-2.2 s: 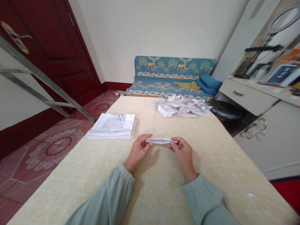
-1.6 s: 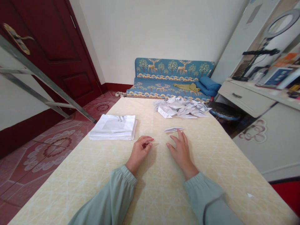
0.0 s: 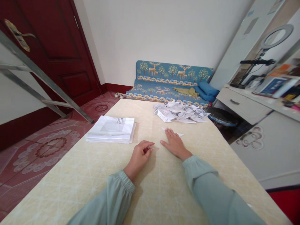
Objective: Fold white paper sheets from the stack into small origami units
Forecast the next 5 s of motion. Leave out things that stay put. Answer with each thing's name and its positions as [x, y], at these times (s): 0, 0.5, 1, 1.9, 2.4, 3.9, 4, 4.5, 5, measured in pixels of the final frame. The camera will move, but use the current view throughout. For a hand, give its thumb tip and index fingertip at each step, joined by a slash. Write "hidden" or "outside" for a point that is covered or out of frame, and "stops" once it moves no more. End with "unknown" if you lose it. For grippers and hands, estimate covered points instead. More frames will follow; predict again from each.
white folded paper boat: [172, 133] [162, 146] [164, 147] [167, 139] [177, 134] stops
left hand: [150, 149]/[155, 144] [154, 158]/[161, 146] [155, 157]/[160, 146] [154, 153]/[150, 141] [154, 153]/[150, 141] [129, 136]/[124, 130] [129, 135]/[124, 130] [129, 135]/[124, 130] [127, 134]/[125, 131]
right hand: [161, 141]/[165, 130] [162, 161]/[162, 145] [163, 160]/[165, 145] [177, 144]/[173, 140] [178, 140]/[177, 131] [157, 157]/[153, 155] [157, 157]/[153, 155] unknown

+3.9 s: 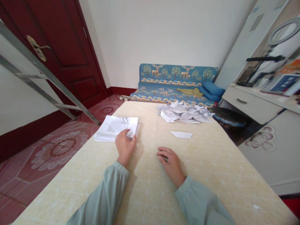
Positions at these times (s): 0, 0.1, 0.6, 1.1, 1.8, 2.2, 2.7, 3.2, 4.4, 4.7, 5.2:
white paper sheet with gray print: [118, 126] [118, 126] [118, 126] [117, 126] [117, 127] [118, 127] [118, 127] [118, 127] [159, 150] [159, 145] [160, 149]
left hand: [134, 136]/[129, 130] [134, 135]/[129, 131] [134, 135]/[129, 131] [132, 134]/[130, 131] [129, 133]/[130, 133] [128, 135]/[129, 134] [132, 137]/[130, 134] [130, 137]/[129, 134] [151, 156]/[155, 150] [150, 154]/[153, 153] [150, 151]/[145, 153]

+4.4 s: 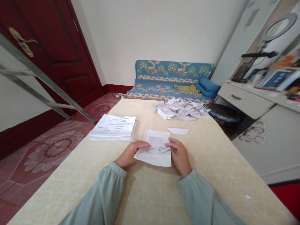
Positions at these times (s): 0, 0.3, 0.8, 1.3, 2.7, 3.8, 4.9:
left hand: [148, 153]/[152, 147] [147, 151]/[150, 150] [147, 149]/[142, 151] [146, 141]/[147, 141] [147, 142]/[146, 143] [144, 141]/[144, 142] [144, 141]/[144, 143]
right hand: [170, 147]/[165, 145] [164, 150]/[162, 150] [167, 149]/[169, 153] [165, 147]/[169, 148] [172, 143]/[174, 144] [172, 144]/[175, 138] [172, 144]/[176, 139]

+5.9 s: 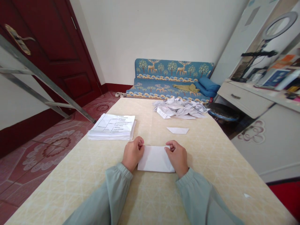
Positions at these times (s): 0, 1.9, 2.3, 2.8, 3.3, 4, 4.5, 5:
white paper sheet with gray print: [156, 159] [156, 159] [156, 159] [156, 159] [159, 157] [166, 157] [166, 158] [166, 162]
left hand: [142, 146]/[144, 145] [146, 159]/[150, 148] [146, 161]/[152, 148] [149, 161]/[152, 148] [148, 160]/[153, 150] [156, 172]/[157, 173] [156, 170]/[158, 172] [156, 171]/[154, 175]
right hand: [167, 147]/[167, 145] [129, 152]/[140, 135] [143, 156]/[151, 138] [166, 154]/[163, 142] [171, 150]/[166, 144] [173, 170]/[175, 175] [160, 142]/[163, 143] [157, 148]/[160, 149]

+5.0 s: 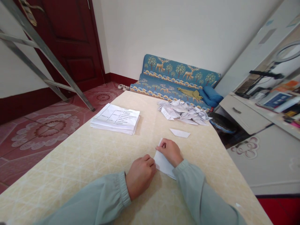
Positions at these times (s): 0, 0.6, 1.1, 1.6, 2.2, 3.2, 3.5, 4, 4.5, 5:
white paper sheet with gray print: [165, 162] [164, 159] [168, 154] [166, 155] [164, 161] [163, 159] [162, 158] [165, 155] [164, 155] [162, 152]
left hand: [156, 169]/[154, 172] [154, 164]/[153, 168] [150, 154]/[146, 161] [150, 153]/[148, 159] [150, 164]/[161, 165] [153, 156]/[152, 159] [155, 157]/[155, 156] [160, 156]/[158, 164] [160, 157]/[160, 159] [159, 160]/[159, 156]
right hand: [158, 147]/[160, 148] [160, 143]/[162, 139] [149, 168]/[157, 144] [172, 175]/[165, 168] [169, 182]/[167, 173] [169, 160]/[172, 163] [168, 161]/[171, 164] [175, 155]/[171, 154] [175, 154]/[172, 159] [165, 159]/[164, 157]

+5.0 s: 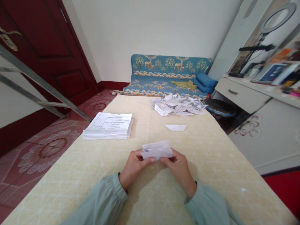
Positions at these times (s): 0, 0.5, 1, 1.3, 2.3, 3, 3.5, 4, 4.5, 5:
white paper sheet with gray print: [157, 151] [157, 149] [158, 154] [158, 154] [161, 154] [161, 153] [160, 155] [159, 155] [160, 156] [163, 162]
left hand: [155, 160]/[155, 156] [155, 158]/[156, 159] [155, 157]/[157, 157] [154, 157]/[155, 156] [153, 156]/[153, 161] [152, 155]/[153, 155] [148, 152]/[149, 153] [149, 152]/[148, 155] [150, 153]/[147, 157] [153, 161]/[154, 159]
right hand: [161, 158]/[160, 155] [162, 155]/[161, 156] [163, 157]/[162, 152] [165, 154]/[165, 153] [168, 153]/[175, 159] [171, 150]/[175, 157] [169, 151]/[174, 157] [169, 152]/[173, 156] [169, 152]/[174, 156] [168, 151]/[172, 148]

